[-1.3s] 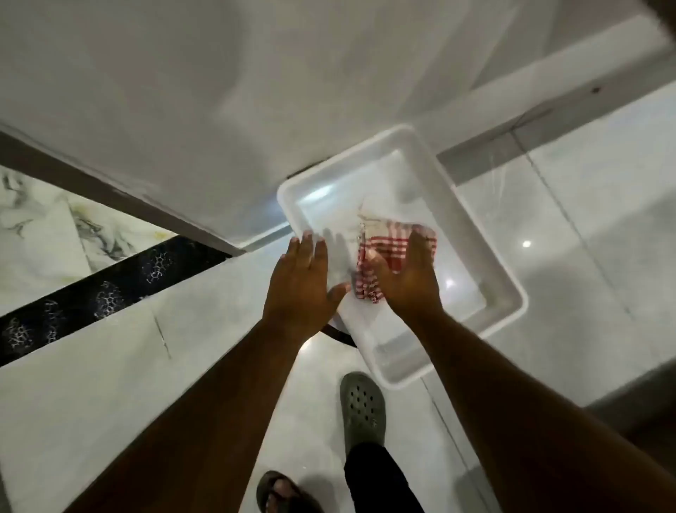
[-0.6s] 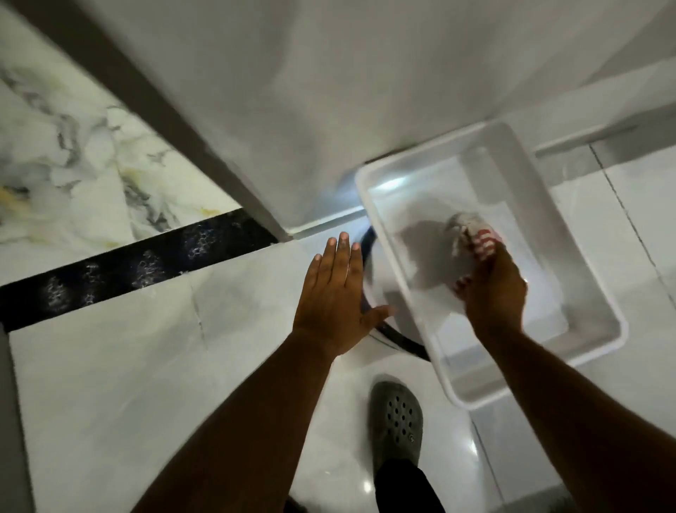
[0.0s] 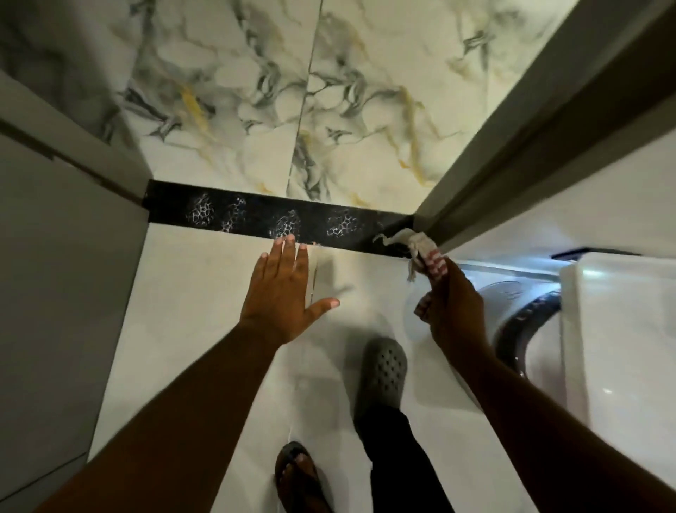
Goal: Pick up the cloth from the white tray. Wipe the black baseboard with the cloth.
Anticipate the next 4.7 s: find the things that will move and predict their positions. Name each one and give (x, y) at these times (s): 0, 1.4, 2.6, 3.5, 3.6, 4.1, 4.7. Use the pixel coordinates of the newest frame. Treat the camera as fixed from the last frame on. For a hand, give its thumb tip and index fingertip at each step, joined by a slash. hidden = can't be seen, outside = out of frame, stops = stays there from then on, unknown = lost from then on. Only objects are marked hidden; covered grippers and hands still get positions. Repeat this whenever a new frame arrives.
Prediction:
red and white checked cloth: (426, 261) (363, 227) (341, 242) (343, 211) (363, 208) (323, 214) (281, 215)
left hand: (338, 297)/(300, 242) (279, 267)/(237, 262) (278, 268)/(238, 262) (280, 267)/(239, 261) (280, 268)/(238, 262) (277, 267)/(235, 261) (248, 274)/(205, 266)
right hand: (437, 274)/(425, 262) (346, 240)/(357, 219) (326, 257)/(334, 234) (332, 223)/(338, 200) (352, 217)/(365, 197) (312, 223)/(318, 200) (269, 230)/(272, 208)

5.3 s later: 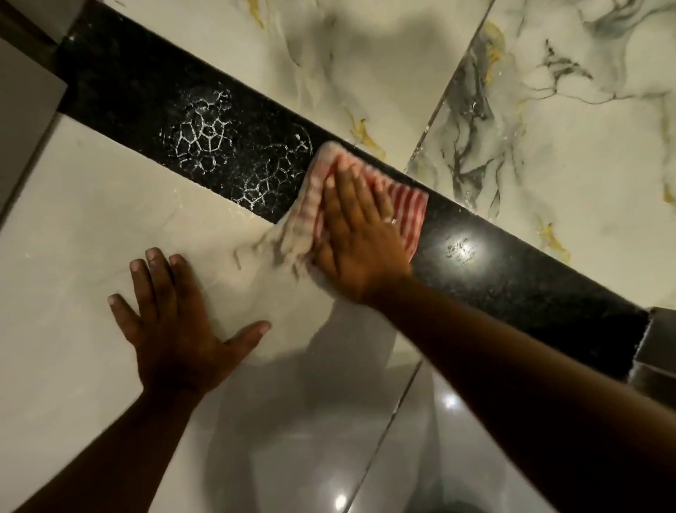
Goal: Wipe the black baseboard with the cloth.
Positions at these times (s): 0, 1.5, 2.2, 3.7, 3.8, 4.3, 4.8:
red and white checked cloth: (354, 206) (420, 241) (303, 223) (176, 36) (207, 77) (125, 63) (129, 68)
left hand: (263, 318)/(175, 262) (245, 298)/(140, 268) (244, 299)/(147, 256) (246, 297)/(154, 256) (245, 295)/(152, 253) (244, 294)/(144, 247) (246, 298)/(149, 253)
right hand: (318, 233)/(335, 182) (375, 264)/(395, 213) (271, 266)/(271, 214) (162, 71)/(168, 15) (186, 117)/(190, 64) (105, 111)/(91, 50) (91, 114)/(90, 53)

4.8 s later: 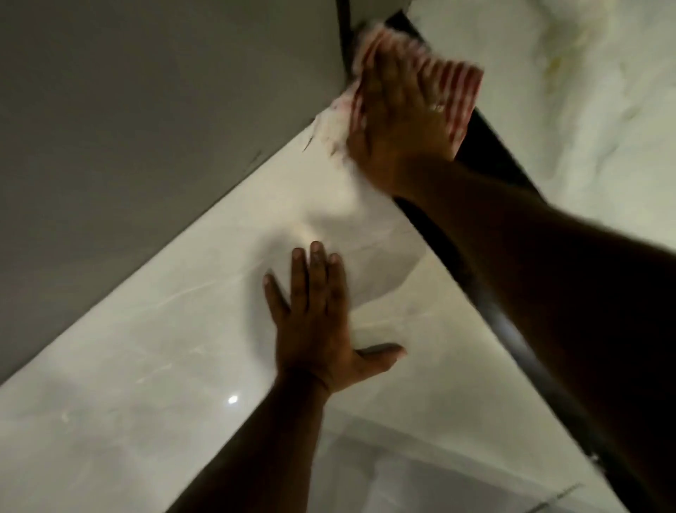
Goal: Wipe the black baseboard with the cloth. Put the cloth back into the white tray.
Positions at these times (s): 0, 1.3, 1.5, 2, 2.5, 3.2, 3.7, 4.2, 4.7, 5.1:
red and white checked cloth: (407, 90) (446, 201) (468, 164) (493, 213) (558, 331) (623, 394) (662, 494) outside outside outside
left hand: (401, 348)/(329, 258) (397, 346)/(335, 260) (400, 343)/(336, 257) (400, 342)/(335, 256) (396, 341)/(334, 253) (401, 340)/(333, 257) (505, 471)/(447, 368) (498, 468)/(449, 368) (502, 476)/(448, 369) outside/(543, 497)
right hand: (354, 122)/(376, 61) (397, 223)/(417, 171) (437, 189)/(456, 138) (449, 230)/(479, 186) (505, 343)/(547, 306) (570, 400)/(616, 360) (614, 497)/(659, 467) outside outside outside

